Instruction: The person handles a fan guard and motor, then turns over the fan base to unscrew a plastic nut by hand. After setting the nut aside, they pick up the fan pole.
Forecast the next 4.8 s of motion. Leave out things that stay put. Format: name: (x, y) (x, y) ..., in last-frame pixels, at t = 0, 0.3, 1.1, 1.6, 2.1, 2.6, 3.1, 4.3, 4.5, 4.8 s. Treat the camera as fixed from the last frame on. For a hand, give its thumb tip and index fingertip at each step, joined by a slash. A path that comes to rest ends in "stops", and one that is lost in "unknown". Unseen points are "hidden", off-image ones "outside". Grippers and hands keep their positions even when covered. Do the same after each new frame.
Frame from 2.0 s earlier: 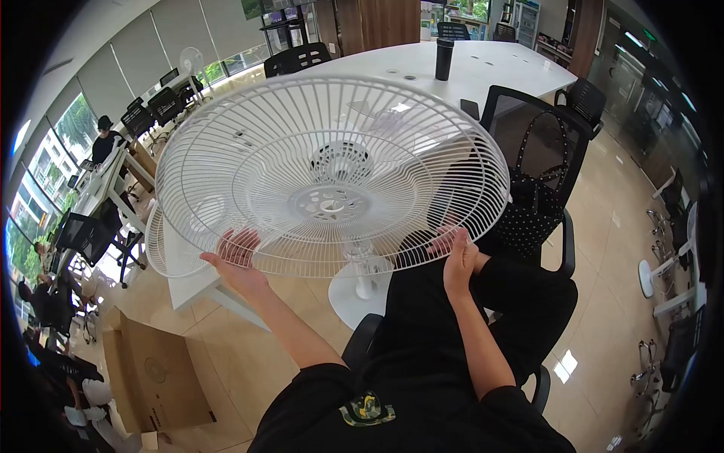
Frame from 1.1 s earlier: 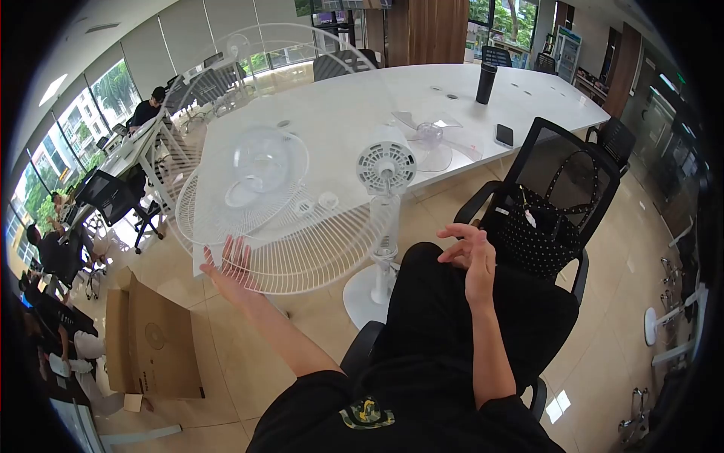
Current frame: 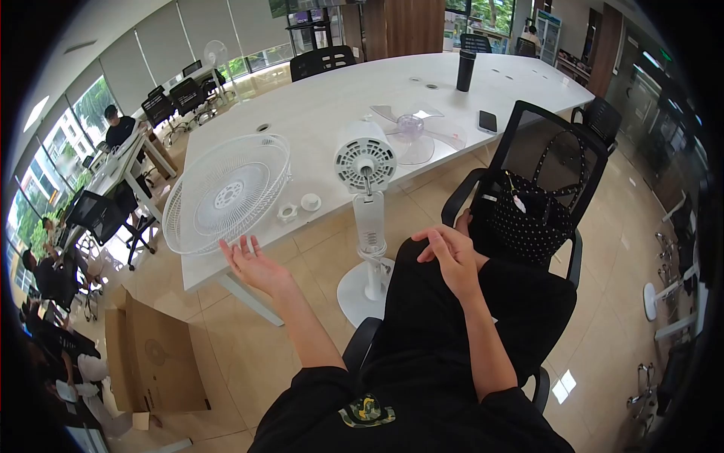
white fan motor with column and cord: (366, 187) (366, 187) (366, 187) (367, 185) (361, 181) (360, 178) (360, 178) (413, 188) (405, 188) (392, 191)
white fan base with pole and black underside: (368, 292) (368, 292) (368, 292) (368, 292) (378, 283) (359, 274) (388, 270) (417, 282) stops
left hand: (234, 244)/(223, 240) (282, 212)/(280, 204) (365, 193)/(331, 169) (382, 201)/(355, 181) (386, 193)/(356, 182) (388, 196)/(366, 183) (387, 195)/(370, 188) (435, 212)/(426, 207) (431, 212)/(415, 202) (421, 214)/(397, 201)
right hand: (430, 233)/(416, 237) (431, 239)/(422, 237) (584, 446)/(548, 428) (567, 444)/(528, 427) (588, 371)/(562, 382) (554, 232)/(555, 237) (386, 234)/(388, 210) (429, 244)/(424, 229) (430, 250)/(425, 245) (416, 253)/(410, 249)

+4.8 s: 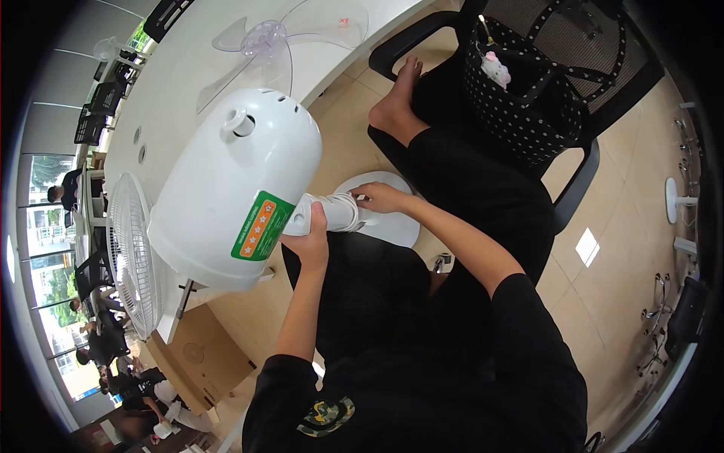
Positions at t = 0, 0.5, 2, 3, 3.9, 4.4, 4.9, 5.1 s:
white fan motor with column and cord: (249, 198) (260, 201) (234, 199) stops
left hand: (315, 203)/(274, 191) (323, 205)/(285, 195) (350, 226)/(306, 210) (349, 208)/(325, 197) stops

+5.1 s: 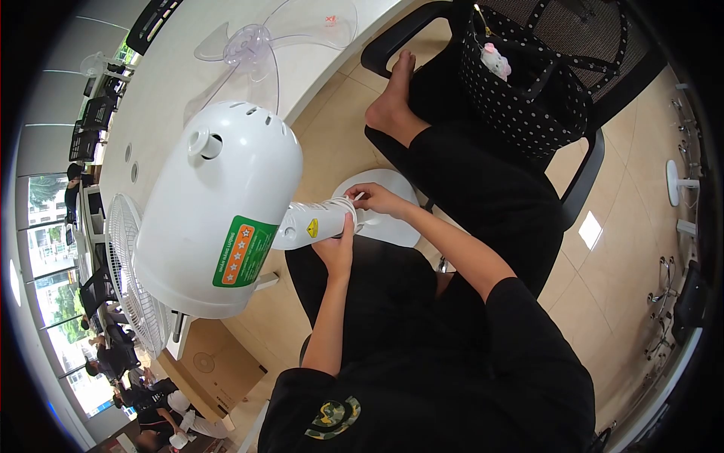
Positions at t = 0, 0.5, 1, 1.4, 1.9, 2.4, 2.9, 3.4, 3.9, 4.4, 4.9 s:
white fan motor with column and cord: (235, 215) (234, 215) (236, 215) (235, 215) (237, 215) (245, 223) (248, 229) (248, 226) (245, 222) stops
left hand: (350, 216)/(324, 206) (350, 216)/(324, 206) (349, 216)/(326, 206) (350, 216)/(325, 207) (350, 218)/(325, 208) (354, 230)/(330, 219) (353, 233)/(332, 222) (352, 232)/(331, 221) stops

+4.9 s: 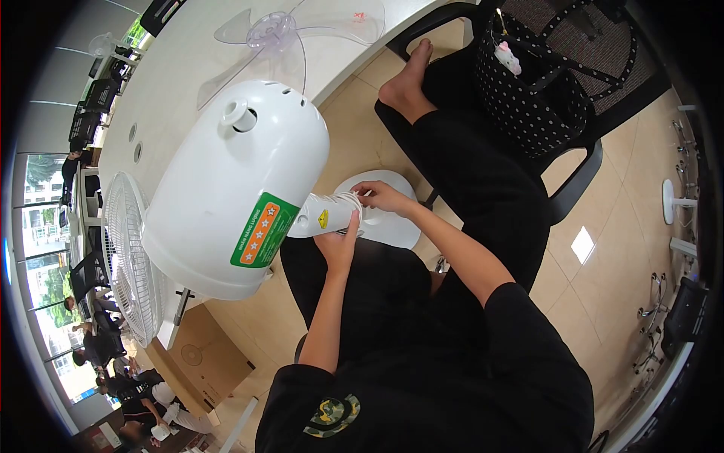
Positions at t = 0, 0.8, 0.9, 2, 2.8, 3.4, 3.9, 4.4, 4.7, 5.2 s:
white fan motor with column and cord: (250, 198) (249, 198) (250, 197) (268, 198) (180, 174) (162, 196) (181, 197) (189, 193) (185, 195) (175, 191)
left hand: (356, 213)/(335, 202) (356, 212)/(335, 202) (356, 212)/(335, 201) (346, 211)/(322, 197) (318, 242)/(266, 210) (207, 218)/(207, 206) (219, 209)/(227, 207) (218, 209)/(219, 201) (211, 213)/(210, 199) (201, 222)/(194, 205)
right hand: (356, 199)/(350, 195) (361, 201)/(352, 192) (362, 202)/(354, 194) (352, 236)/(339, 195) (330, 275)/(311, 217) (318, 326)/(300, 254) (312, 321)/(298, 251) (304, 321)/(293, 252) (289, 324)/(282, 260) (260, 310)/(264, 249)

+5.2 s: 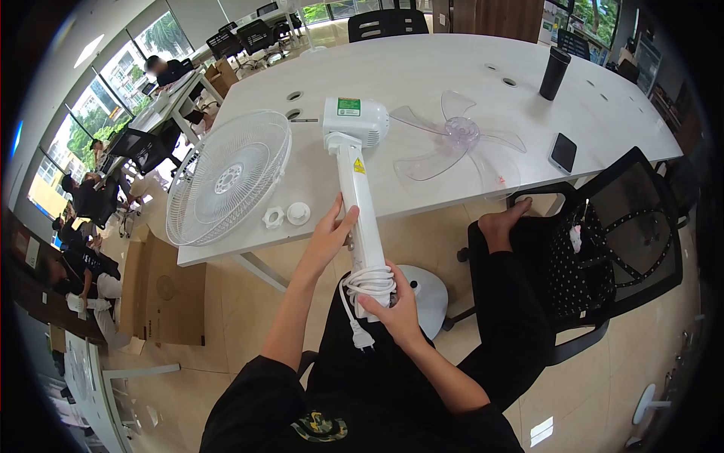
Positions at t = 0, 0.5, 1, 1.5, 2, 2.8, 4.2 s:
white fan motor with column and cord: (355, 176) (345, 174) (344, 158) (351, 161) (354, 150) (353, 123) (349, 130)
left hand: (355, 210)/(341, 194) (335, 242)/(327, 214) (350, 274)/(329, 228) (379, 273)/(347, 215) (384, 250)/(356, 196) (376, 199)/(350, 161) (374, 348)/(373, 343)
right hand: (359, 297)/(381, 262) (334, 289)/(364, 254) (351, 263)/(370, 234) (441, 285)/(434, 280) (443, 299)/(440, 296) (441, 301)/(440, 298) (392, 327)/(393, 317)

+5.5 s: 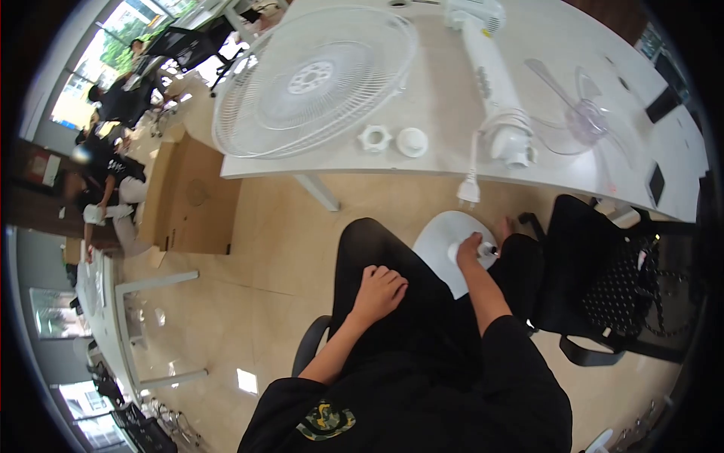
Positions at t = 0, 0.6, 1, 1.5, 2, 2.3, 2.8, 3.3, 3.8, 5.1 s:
white fan base with pole and black underside: (454, 251) (453, 251) (442, 240) (461, 232) (465, 229) (469, 230) (453, 236) (449, 226) (432, 217) (489, 310)
left hand: (404, 288)/(404, 284) (389, 280)/(388, 276) (391, 269)/(390, 268) (435, 231)/(433, 220) (445, 247)/(439, 237) (462, 267)/(453, 258) (462, 278)/(460, 261) (425, 227)/(417, 235) (375, 231)/(388, 242) (415, 290)/(393, 300)
right hand: (473, 247)/(474, 244) (477, 254)/(479, 249) (496, 254)/(496, 235) (547, 302)/(548, 273) (495, 236)/(507, 220) (455, 200)/(477, 184) (469, 225)/(476, 196) (457, 224)/(460, 197) (482, 208)/(481, 186) (557, 320)/(552, 318)

